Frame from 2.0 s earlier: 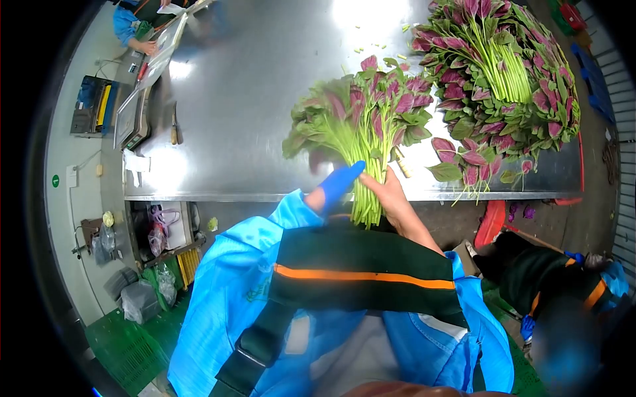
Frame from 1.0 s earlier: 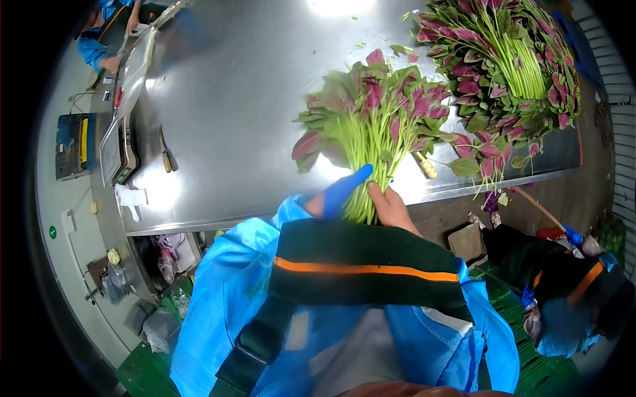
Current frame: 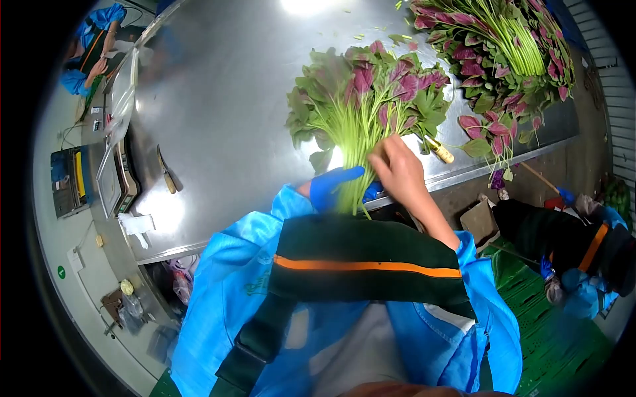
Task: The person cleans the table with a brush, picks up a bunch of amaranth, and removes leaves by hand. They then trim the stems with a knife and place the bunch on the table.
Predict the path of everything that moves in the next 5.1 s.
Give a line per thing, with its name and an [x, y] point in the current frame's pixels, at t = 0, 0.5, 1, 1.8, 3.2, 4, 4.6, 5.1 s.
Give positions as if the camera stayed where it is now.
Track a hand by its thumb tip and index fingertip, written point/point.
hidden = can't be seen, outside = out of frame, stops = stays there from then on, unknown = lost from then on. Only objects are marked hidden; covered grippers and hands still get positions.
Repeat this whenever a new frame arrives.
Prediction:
bunch of red amaranth: [363, 114] [361, 87] [303, 82] outside [220, 68] [212, 68] [194, 70] [198, 73]
left hand: [354, 172]/[368, 169] [346, 151]/[366, 142] [323, 96]/[350, 83] [234, 70]/[235, 62] [200, 95]/[193, 78] [182, 105]/[189, 103] [254, 159]/[255, 130] [186, 86]/[181, 77]
right hand: [367, 161]/[375, 155] [410, 179]/[415, 173] [364, 163]/[386, 126] [407, 115]/[403, 97] [317, 108]/[320, 107] [219, 98]/[210, 75] [201, 106]/[195, 95] [214, 66]/[215, 64]

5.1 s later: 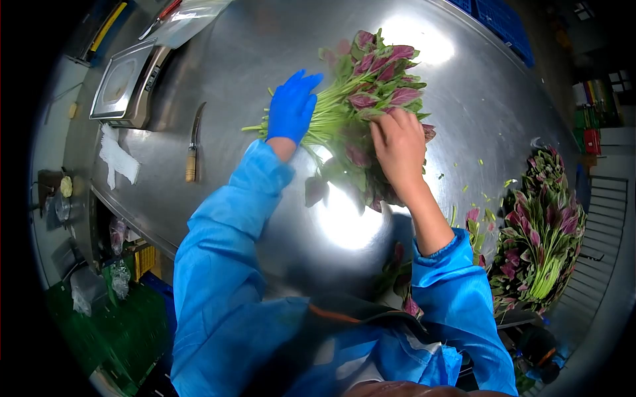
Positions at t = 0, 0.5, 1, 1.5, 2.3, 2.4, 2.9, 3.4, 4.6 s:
bunch of red amaranth: [353, 109] [357, 108] [356, 110] [356, 117] [362, 120] stops
left hand: [315, 95]/[319, 77] [324, 105]/[323, 86] [325, 104]/[322, 87] [325, 104]/[322, 88] [410, 239]/[415, 233] [425, 242]/[428, 236] [418, 249]/[417, 241] [455, 294]/[456, 288] [543, 261]/[538, 267]
right hand: [378, 126]/[380, 124] [373, 122]/[373, 119] [373, 120]/[376, 120] [410, 122]/[409, 118] [450, 264]/[454, 257] [450, 259]/[452, 253] [486, 276]/[483, 266] [480, 294]/[481, 287] [545, 278]/[544, 282]

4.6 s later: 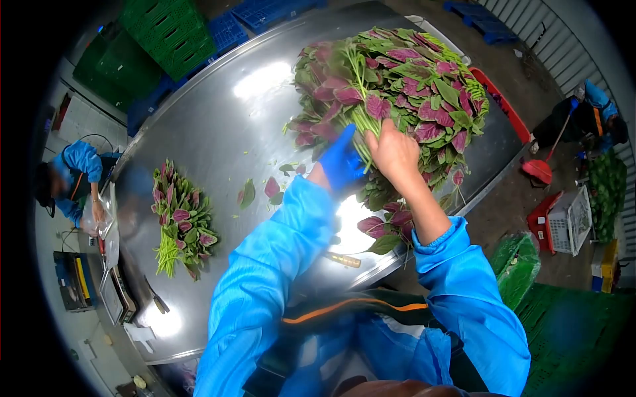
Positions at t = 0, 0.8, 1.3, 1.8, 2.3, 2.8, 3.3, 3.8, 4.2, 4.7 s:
bunch of red amaranth: [348, 99] [255, 189] [262, 221] [259, 242] [297, 264] [298, 271] [280, 263] [276, 258] [294, 252] [294, 227]
curved knife with wooden handle: [340, 258] [340, 258] [332, 257] [324, 256] [338, 224] [316, 222] [349, 242] [345, 248] [342, 255] [335, 266]
left hand: [347, 129]/[364, 135] [287, 225]/[300, 220] [296, 241]/[305, 224] [266, 221]/[268, 205] [305, 228]/[295, 216] [305, 230]/[295, 219] [279, 213]/[281, 213] [241, 209]/[251, 208] [278, 234]/[280, 216] [307, 259]/[297, 228]
right hand: [370, 134]/[384, 135] [292, 234]/[292, 224] [289, 252]/[287, 252] [331, 261]/[333, 248] [342, 248]/[344, 240] [323, 235]/[328, 233] [351, 253]/[354, 242] [282, 257]/[264, 230] [289, 252]/[285, 232] [289, 235]/[281, 234]

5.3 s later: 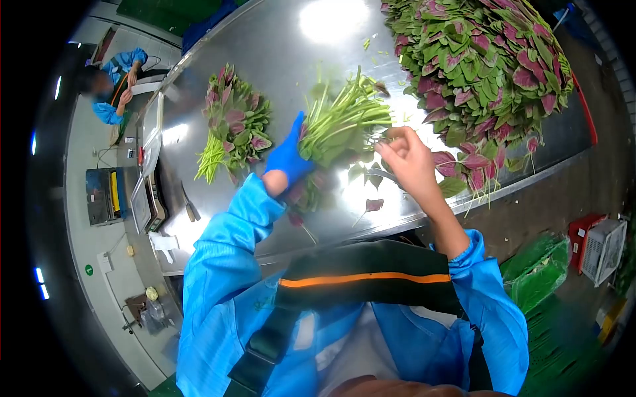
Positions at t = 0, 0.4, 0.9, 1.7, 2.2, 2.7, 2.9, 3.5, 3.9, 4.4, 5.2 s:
bunch of red amaranth: [333, 134] [328, 139] [327, 139] [320, 157] [317, 165] [332, 169] [325, 165] [324, 132] [315, 134] [318, 136] [325, 145]
left hand: [315, 159]/[299, 113] [316, 167]/[302, 125] [322, 173]/[319, 134] [319, 190]/[326, 151] [302, 189]/[318, 171] [322, 214]/[336, 193] [315, 205]/[327, 170] [313, 165]/[302, 119] [302, 159]/[291, 119] [305, 141]/[303, 108] [301, 152]/[309, 117]
right hand: [377, 149]/[387, 138] [428, 123]/[419, 112] [427, 111]/[425, 106] [358, 136]/[359, 110] [362, 128]/[359, 93] [379, 116]/[372, 91] [419, 87]/[414, 79] [366, 127]/[371, 110] [444, 101]/[440, 96] [401, 117]/[394, 109] [418, 108]/[426, 97]

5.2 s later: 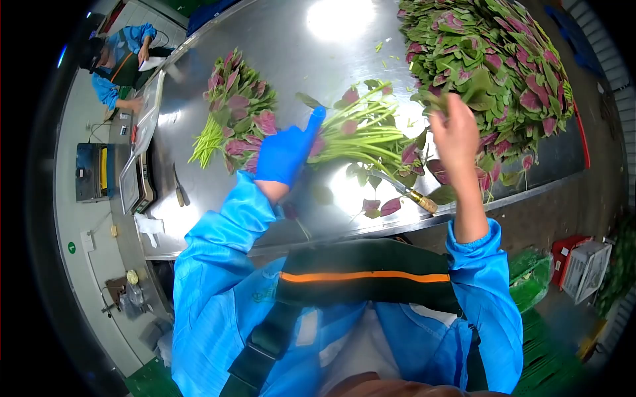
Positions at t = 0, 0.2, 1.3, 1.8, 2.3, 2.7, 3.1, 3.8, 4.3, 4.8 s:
bunch of red amaranth: [333, 141] [341, 150] [342, 150] [341, 146] [329, 147] hidden hidden hidden hidden [367, 157]
left hand: [308, 145]/[321, 111] [321, 148]/[343, 112] [315, 158]/[336, 113] [325, 149]/[346, 113] [332, 159]/[339, 130] unknown
right hand: [429, 116]/[439, 106] [379, 115]/[389, 104] [422, 101]/[422, 101] [367, 145]/[370, 131] [439, 128]/[446, 120] [391, 142]/[399, 136] [368, 136]/[388, 111] [455, 103]/[456, 102] [392, 159]/[399, 136] [374, 109]/[371, 94]

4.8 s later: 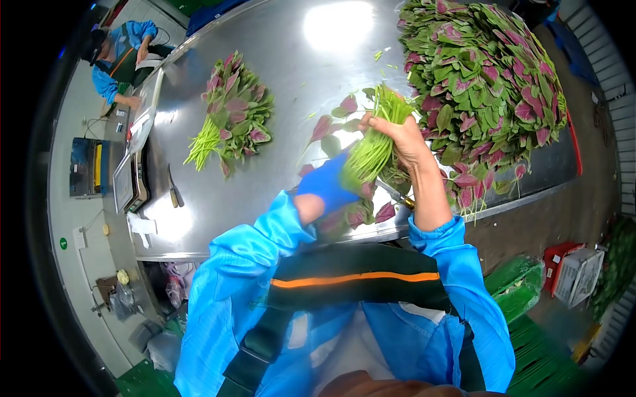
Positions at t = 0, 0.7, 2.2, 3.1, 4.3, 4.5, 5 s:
bunch of red amaranth: [366, 164] [339, 149] [347, 173] [336, 173] [331, 184] [323, 190] [321, 192]
left hand: [368, 195]/[357, 149] [320, 180]/[334, 170] [325, 202]/[346, 205] [336, 225]/[348, 227] [333, 243]/[350, 233] [334, 252]/[342, 230] [327, 239]/[345, 226]
right hand: [375, 117]/[371, 102] [331, 205]/[314, 200] [371, 197]/[361, 198] [355, 218]/[356, 210] [335, 216]/[341, 205] [341, 255]/[340, 249] [342, 217]/[341, 205]

